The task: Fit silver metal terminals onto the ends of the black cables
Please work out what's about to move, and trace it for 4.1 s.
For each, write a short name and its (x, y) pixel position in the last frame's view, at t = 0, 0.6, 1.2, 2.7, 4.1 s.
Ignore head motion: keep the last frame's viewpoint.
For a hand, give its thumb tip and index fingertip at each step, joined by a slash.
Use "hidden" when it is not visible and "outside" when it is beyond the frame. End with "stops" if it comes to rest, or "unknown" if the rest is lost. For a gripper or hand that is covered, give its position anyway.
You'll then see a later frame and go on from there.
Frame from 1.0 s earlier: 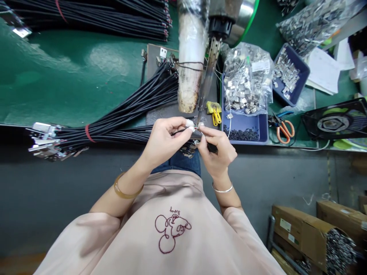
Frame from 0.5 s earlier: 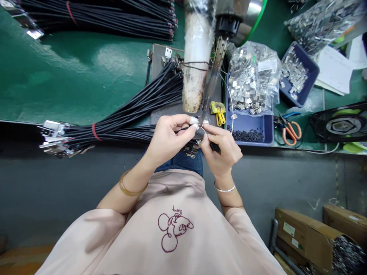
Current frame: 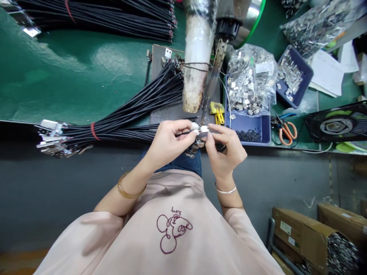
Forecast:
silver metal terminal: (204, 129) (203, 127) (202, 129) (200, 136) (202, 134)
right hand: (208, 135)/(207, 137) (206, 132)/(204, 135) (206, 135)/(205, 139) (205, 139)/(207, 141) (234, 126)/(235, 127)

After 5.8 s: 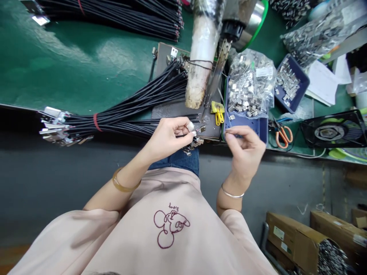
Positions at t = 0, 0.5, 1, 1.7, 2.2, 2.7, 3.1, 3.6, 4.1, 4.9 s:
thin silver solder wire: (227, 107) (228, 104) (225, 105) (225, 104) (221, 107) (221, 105) (224, 104) (222, 103) (221, 102) (220, 102)
left hand: (194, 136)/(191, 137) (194, 136)/(189, 137) (193, 137)/(189, 138) (192, 137)/(188, 139) (194, 139)/(193, 140) (197, 131)/(196, 136) (196, 127)/(196, 132) (196, 128)/(197, 132) (194, 136)/(192, 142) (195, 127)/(193, 134)
right hand: (227, 131)/(225, 133) (204, 136)/(204, 132) (207, 135)/(207, 132) (203, 137)/(203, 134) (203, 139)/(202, 136) (208, 137)/(208, 137) (207, 129)/(209, 133) (207, 131)/(207, 135) unknown

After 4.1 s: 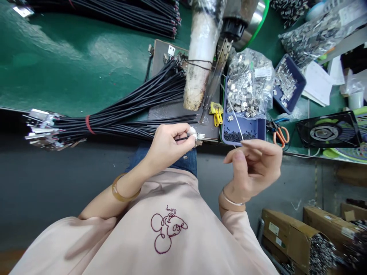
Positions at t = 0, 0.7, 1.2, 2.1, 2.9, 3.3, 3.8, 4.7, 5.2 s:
thin silver solder wire: (221, 104) (219, 104) (243, 118) (244, 98) (226, 110) (225, 110) (222, 110) stops
black cable: (181, 139) (181, 130) (182, 144) hidden hidden hidden hidden hidden hidden
silver metal terminal: (201, 137) (202, 126) (201, 145) hidden hidden hidden hidden hidden hidden
silver metal terminal: hidden hidden hidden (247, 116) (199, 133) (199, 133) (199, 133) (202, 134) (200, 137)
left hand: (193, 138)/(191, 145) (194, 129)/(192, 136) (192, 144)/(193, 150) (194, 134)/(198, 136) (196, 137)/(195, 142) (195, 139)/(194, 145) (194, 139)/(195, 142) (192, 140)/(193, 137) (193, 138)/(192, 141)

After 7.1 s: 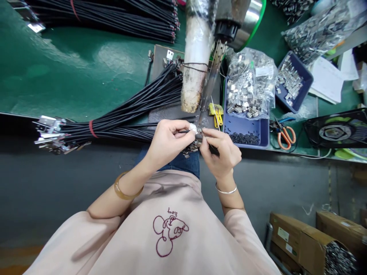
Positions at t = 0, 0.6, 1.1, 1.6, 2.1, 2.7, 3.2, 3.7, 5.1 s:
black cable: (181, 132) (179, 142) (174, 144) (176, 137) (178, 135) (178, 131) (179, 131) (179, 132) (179, 129)
left hand: (194, 133)/(193, 141) (194, 145)/(196, 146) (189, 142)/(187, 152) (194, 137)/(196, 138) (196, 134)/(199, 136) (196, 129)/(197, 133) (195, 132)/(197, 135) (195, 132)/(195, 140) (195, 132)/(196, 136)

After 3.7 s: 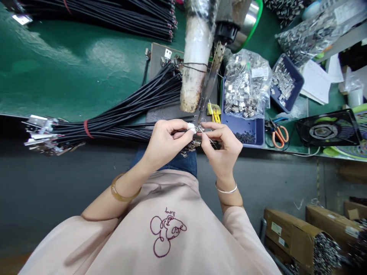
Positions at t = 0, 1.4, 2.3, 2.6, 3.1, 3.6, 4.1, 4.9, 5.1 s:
thin silver solder wire: (213, 112) (211, 111) (210, 113) (208, 115) (208, 119) (207, 122) (209, 122) (214, 123) (234, 109)
black cable: (178, 131) (179, 128) (179, 133) (179, 133) (180, 138) (177, 143) (175, 141) (174, 141) (179, 142)
silver metal terminal: (200, 128) (200, 126) (197, 129) (200, 128) (201, 135) (197, 140) (193, 143) (200, 132) (203, 141)
left hand: (194, 132)/(194, 140) (194, 131)/(195, 136) (193, 132)/(192, 133) (193, 131)/(193, 132) (193, 137)/(195, 138) (186, 139)/(187, 146) (185, 145)/(186, 149) (189, 143)/(193, 142) (195, 145)/(197, 148)
right hand: (204, 134)/(203, 138) (202, 134)/(201, 139) (200, 133)/(199, 137) (200, 134)/(200, 138) (205, 131)/(207, 135) (204, 141)/(204, 143) (198, 141)/(195, 141) (225, 137)/(218, 142) (240, 124)/(238, 128)

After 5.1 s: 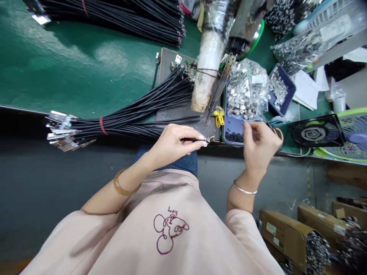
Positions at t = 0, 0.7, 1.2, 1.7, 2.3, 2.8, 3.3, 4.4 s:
thin silver solder wire: (238, 111) (219, 117) (219, 118) (223, 122) (222, 109) (221, 109) (247, 120) (220, 112)
black cable: (188, 140) (187, 134) (188, 135) (188, 135) (189, 133) (189, 132) (188, 143) hidden
silver metal terminal: (211, 138) (207, 126) (207, 128) (209, 132) (206, 127) (206, 128) (206, 145) hidden
left hand: (204, 143)/(205, 145) (200, 135)/(198, 136) (200, 136)/(198, 138) (202, 133)/(202, 136) (203, 127)/(201, 132) (203, 128)/(201, 134) (201, 143)/(201, 147) (199, 132)/(198, 138)
right hand: (244, 124)/(240, 128) (213, 133)/(213, 134) (208, 132)/(206, 138) (228, 134)/(230, 131) (211, 132)/(214, 136) (210, 131)/(212, 135) (250, 140)/(256, 135) (215, 137)/(215, 137)

